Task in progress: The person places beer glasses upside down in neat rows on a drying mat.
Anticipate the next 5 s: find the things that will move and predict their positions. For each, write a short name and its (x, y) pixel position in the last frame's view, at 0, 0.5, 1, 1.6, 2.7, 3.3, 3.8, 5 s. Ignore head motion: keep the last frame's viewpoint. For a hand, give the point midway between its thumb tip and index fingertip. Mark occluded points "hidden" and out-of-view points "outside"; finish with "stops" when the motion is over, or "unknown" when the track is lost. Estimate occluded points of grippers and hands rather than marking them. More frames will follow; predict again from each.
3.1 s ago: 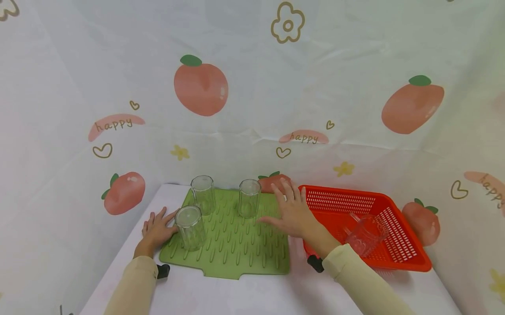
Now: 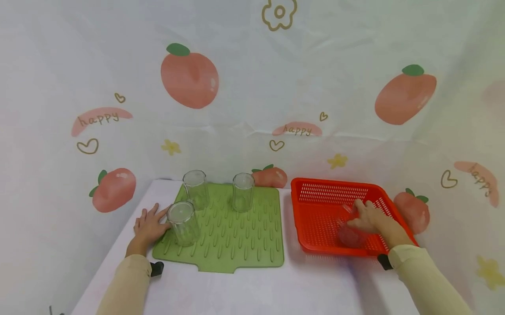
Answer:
clear glass beer mug with handle: (356, 227) (355, 226) (351, 219) (337, 207) (316, 200) (296, 202) (280, 208) (247, 219)
right hand: (351, 221) (352, 222) (351, 217) (340, 204) (327, 192) (307, 195) (292, 203) (258, 213)

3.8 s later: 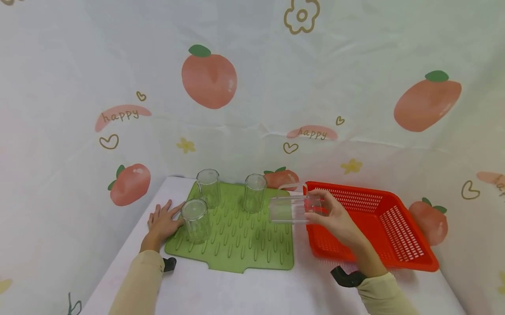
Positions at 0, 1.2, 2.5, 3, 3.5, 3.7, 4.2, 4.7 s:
clear glass beer mug with handle: (295, 210) (260, 219) (252, 221) (254, 220) (257, 222) (257, 220) (256, 220) (251, 223)
left hand: (180, 213) (175, 207) (235, 202) (243, 211) (249, 220) stops
right hand: (305, 206) (270, 214) (262, 215) (264, 216) (268, 216) (268, 216) (259, 225) (250, 227)

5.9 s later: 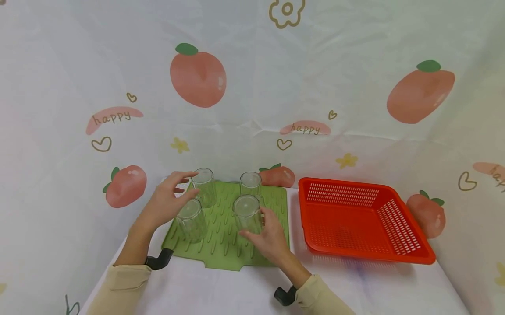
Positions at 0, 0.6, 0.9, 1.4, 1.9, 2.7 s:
left hand: (195, 183) (169, 196) (170, 206) (173, 215) stops

